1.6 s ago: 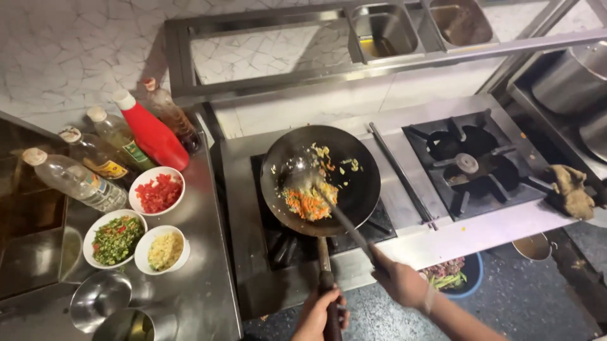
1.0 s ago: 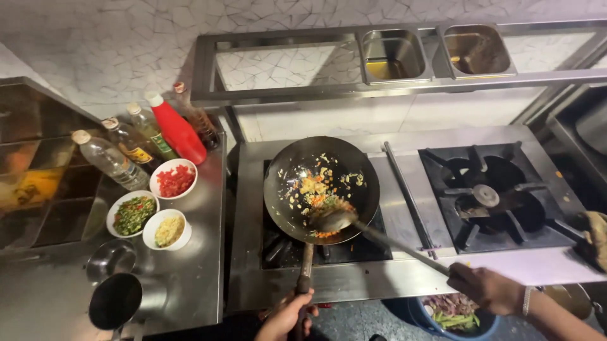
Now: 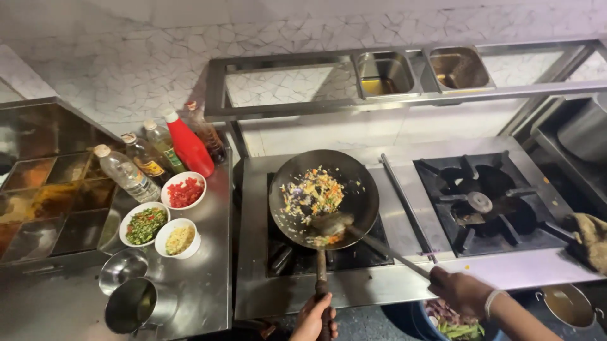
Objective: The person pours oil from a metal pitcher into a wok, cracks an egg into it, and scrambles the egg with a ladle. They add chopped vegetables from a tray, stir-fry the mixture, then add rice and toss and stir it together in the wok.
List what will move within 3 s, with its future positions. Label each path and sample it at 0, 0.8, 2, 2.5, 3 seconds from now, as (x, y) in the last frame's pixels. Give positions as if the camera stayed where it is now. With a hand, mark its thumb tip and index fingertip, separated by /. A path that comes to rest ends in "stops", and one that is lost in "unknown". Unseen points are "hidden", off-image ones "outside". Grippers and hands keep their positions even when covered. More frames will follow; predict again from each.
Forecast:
long-handled steel ladle: (379, 247) (357, 216) (370, 226) (367, 263) (425, 229)
left hand: (329, 291)/(329, 292) (294, 292)/(297, 297) (297, 291)/(298, 296) (322, 295)/(322, 293) unknown
right hand: (421, 285)/(424, 276) (402, 259)/(403, 251) (430, 251)/(423, 236) (399, 334)/(406, 317) (424, 328)/(432, 310)

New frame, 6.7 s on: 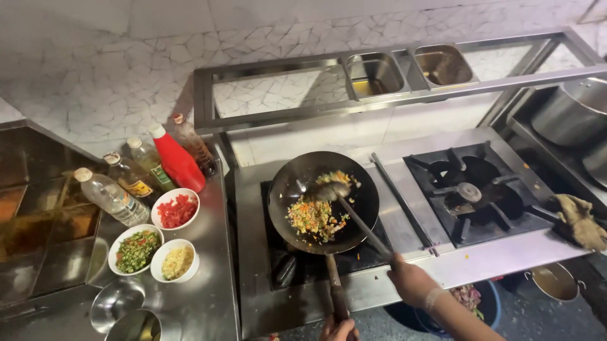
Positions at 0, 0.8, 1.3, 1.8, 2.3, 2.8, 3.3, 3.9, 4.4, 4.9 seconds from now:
black wok with long handle: hidden hidden hidden (323, 210) (327, 205) (325, 205) (327, 207) (324, 207) (331, 231) (351, 262)
long-handled steel ladle: (360, 224) (379, 242) (348, 252) (380, 250) (383, 230) (355, 250) (381, 254) (369, 273) (389, 251) (423, 252)
right hand: (391, 279)/(396, 268) (407, 309)/(412, 295) (401, 291)/(403, 283) (441, 280)/(436, 277) (420, 281)/(425, 271) (404, 281)/(409, 284) (450, 288)/(440, 273) (395, 324)/(405, 307) (428, 325)/(430, 321) (477, 324)/(472, 322)

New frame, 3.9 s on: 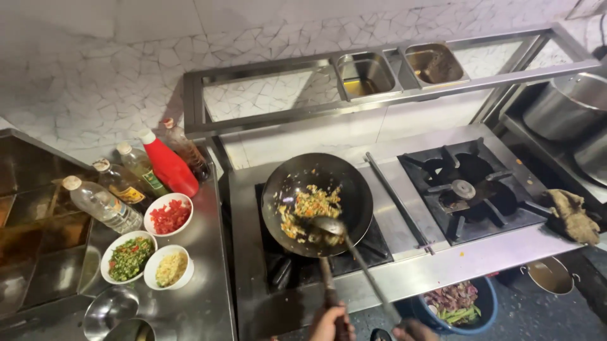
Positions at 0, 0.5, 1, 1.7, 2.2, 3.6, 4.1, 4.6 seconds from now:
black wok with long handle: (317, 205) (324, 227) (344, 256) (346, 232) (334, 242) (321, 203) (318, 203) (316, 204)
long-handled steel ladle: (364, 268) (383, 245) (415, 243) (415, 233) (410, 230) (380, 222) (345, 262) (375, 228)
left hand: (340, 306)/(341, 302) (346, 316)/(344, 321) (373, 327)/outside (375, 324)/outside outside (294, 309)/(301, 303) unknown
right hand: (392, 318)/(400, 300) (423, 316)/(426, 313) (469, 311)/(464, 310) (456, 304)/(454, 308) (453, 301)/(450, 301) (427, 257)/(416, 241) (388, 307)/(385, 284) (419, 260)/(408, 245)

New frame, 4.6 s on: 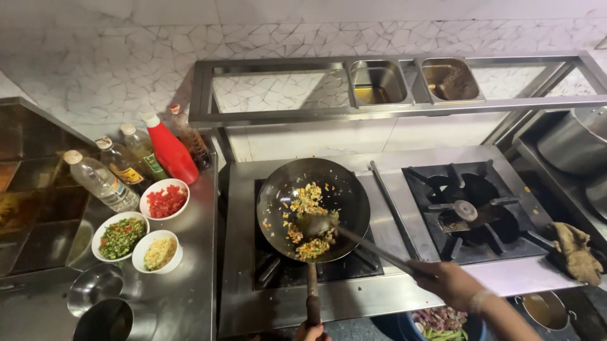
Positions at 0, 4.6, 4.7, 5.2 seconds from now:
black wok with long handle: (313, 209) (346, 208) (342, 222) (321, 216)
long-handled steel ladle: (368, 245) (382, 268) (377, 280) (387, 223)
left hand: (319, 328)/(319, 324) outside outside (332, 316)/(330, 324)
right hand: (410, 284)/(400, 267) (397, 328)/(390, 336) (401, 320)/(391, 330) (404, 322)/(405, 299)

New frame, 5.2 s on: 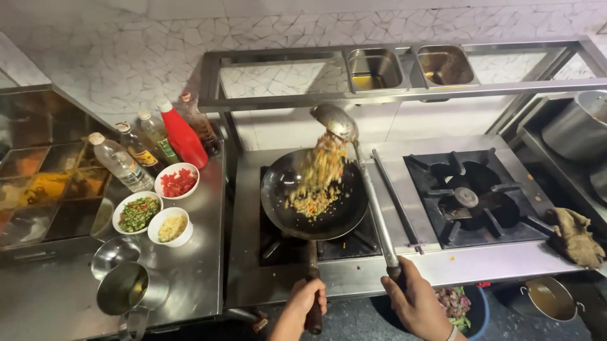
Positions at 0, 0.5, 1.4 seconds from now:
long-handled steel ladle: (371, 194) (341, 212) (380, 218)
right hand: (382, 282)/(386, 263) (362, 267)/(368, 246) (434, 245)/(412, 222)

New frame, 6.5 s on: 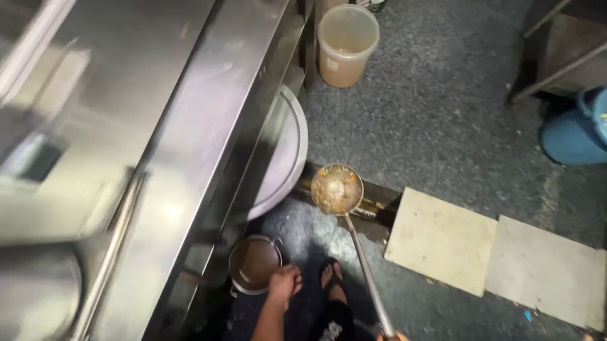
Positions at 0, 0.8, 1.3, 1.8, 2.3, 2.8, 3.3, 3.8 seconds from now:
long-handled steel ladle: hidden hidden (353, 221) (361, 229) (353, 196) (367, 199) (369, 222) (304, 197)
large round aluminium lid: (270, 152) (269, 127) (264, 125) (276, 117) (276, 117) (281, 121) (280, 103) (280, 110)
large aluminium rice pot: hidden (256, 190) (255, 182) (260, 171) (261, 178) (266, 158) stops
left hand: (295, 269)/(298, 272) (269, 169)/(266, 169) (262, 174)/(253, 173) (274, 179)/(260, 169) (270, 201)/(270, 194) (280, 163)/(281, 150) (274, 149)/(272, 133) (274, 230)/(271, 231)

